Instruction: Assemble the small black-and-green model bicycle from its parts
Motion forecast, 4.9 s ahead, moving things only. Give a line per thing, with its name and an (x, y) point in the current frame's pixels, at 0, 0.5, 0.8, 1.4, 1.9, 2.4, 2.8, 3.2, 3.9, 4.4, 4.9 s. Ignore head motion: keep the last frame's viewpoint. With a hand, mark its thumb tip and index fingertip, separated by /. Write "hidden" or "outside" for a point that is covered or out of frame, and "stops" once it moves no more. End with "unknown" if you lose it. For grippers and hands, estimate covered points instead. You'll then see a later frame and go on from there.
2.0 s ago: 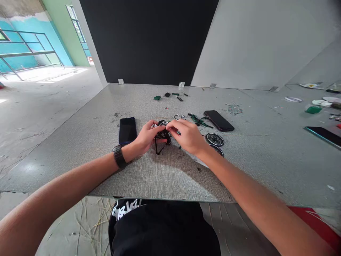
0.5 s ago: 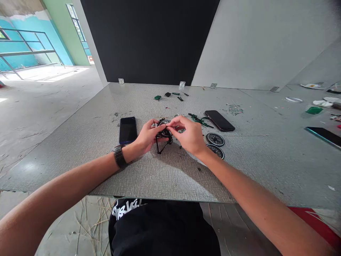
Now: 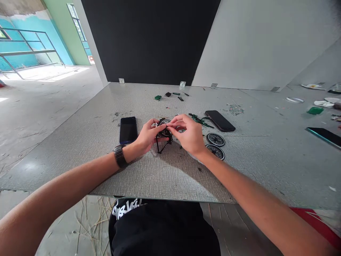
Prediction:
black model bicycle frame with rear wheel: (164, 133) (164, 133) (164, 134) (164, 133) (158, 126) (158, 126) (159, 127) (164, 134) stops
left hand: (167, 125)/(162, 124) (167, 125)/(162, 125) (168, 126)/(163, 125) (166, 125)/(161, 125) (157, 117)/(151, 117) (157, 117)/(152, 118) (159, 119)/(154, 120) (167, 126)/(163, 126) (167, 127)/(163, 126) (164, 124)/(160, 125) (165, 125)/(160, 125)
right hand: (168, 127)/(172, 124) (168, 126)/(170, 127) (167, 127)/(170, 128) (169, 124)/(172, 124) (158, 162)/(160, 154) (168, 152)/(170, 150) (167, 144)/(169, 145) (169, 128)/(173, 130) (169, 128)/(169, 130) (169, 131)/(165, 130) (168, 127)/(167, 129)

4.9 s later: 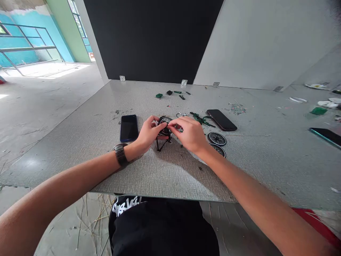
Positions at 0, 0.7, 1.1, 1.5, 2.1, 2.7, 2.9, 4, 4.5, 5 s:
left hand: (166, 123)/(162, 123) (168, 123)/(162, 122) (169, 124)/(162, 123) (170, 125)/(163, 123) (170, 124)/(164, 123) (173, 127)/(167, 126) (169, 124)/(163, 123) (172, 125)/(166, 124) (169, 123)/(167, 124) (167, 120)/(165, 122)

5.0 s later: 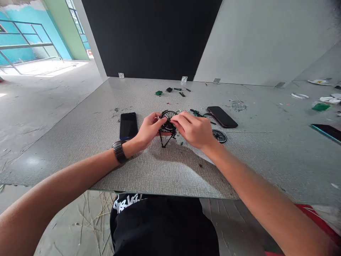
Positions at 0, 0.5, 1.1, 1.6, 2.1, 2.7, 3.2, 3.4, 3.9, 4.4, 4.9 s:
left hand: (167, 118)/(165, 119) (170, 117)/(167, 117) (172, 120)/(168, 119) (172, 120)/(168, 122) (172, 121)/(169, 122) (172, 120)/(167, 123) (169, 117)/(166, 121) (170, 120)/(168, 121) (168, 116)/(166, 118) (169, 117)/(169, 120) (170, 117)/(172, 118)
right hand: (173, 122)/(173, 121) (177, 117)/(178, 115) (177, 117)/(178, 116) (181, 117)/(177, 117) (179, 117)/(179, 118) (176, 118)/(178, 119) (181, 115)/(182, 114) (180, 113)/(180, 115) (174, 116)/(176, 113) (172, 118)/(175, 119) (173, 119)/(175, 119)

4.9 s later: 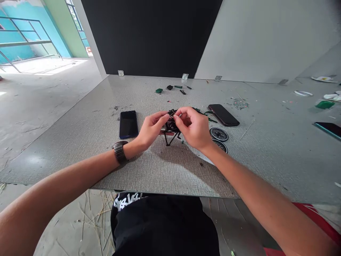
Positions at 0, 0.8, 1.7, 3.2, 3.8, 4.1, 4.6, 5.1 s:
black model bicycle frame with rear wheel: (171, 127) (170, 126) (172, 120) (168, 119) stops
left hand: (170, 115)/(173, 117) (169, 115)/(172, 113) (155, 102)/(158, 104) (166, 117)/(169, 119) (165, 114)/(168, 120) (166, 116)/(168, 122) (168, 117)/(170, 122) (169, 119)/(170, 124)
right hand: (174, 117)/(176, 118) (174, 118)/(175, 119) (174, 125)/(179, 118) (170, 122)/(169, 117) (170, 123)/(169, 123) (169, 123)/(169, 124) (171, 122)/(170, 124) (167, 128)/(170, 127)

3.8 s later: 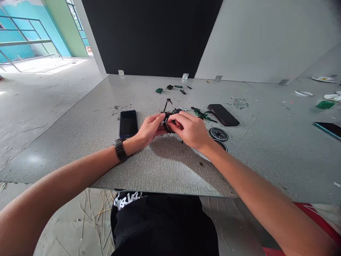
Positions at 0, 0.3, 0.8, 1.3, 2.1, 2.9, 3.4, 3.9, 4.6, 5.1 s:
right hand: (170, 123)/(168, 123) (169, 123)/(169, 124) (171, 121)/(170, 124) (167, 128)/(169, 127) (167, 128)/(164, 125) (168, 128)/(165, 127) (169, 127)/(166, 130) (170, 128)/(167, 132) (167, 134)/(165, 126) (168, 129)/(165, 123)

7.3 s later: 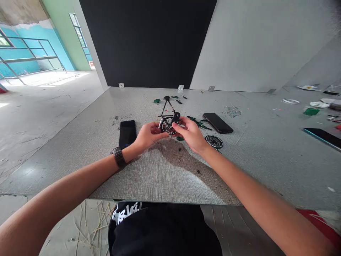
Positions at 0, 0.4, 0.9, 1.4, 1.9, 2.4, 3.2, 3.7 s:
black model bicycle frame with rear wheel: (169, 120) (170, 121) (171, 121) (171, 121) (170, 122) (169, 126) (165, 126) (166, 130)
left hand: (170, 135)/(165, 128) (167, 132)/(164, 130) (165, 130)/(161, 123) (165, 130)/(162, 125) (166, 129)/(163, 121) (167, 130)/(167, 123) (163, 123)/(163, 125) (165, 124)/(164, 129)

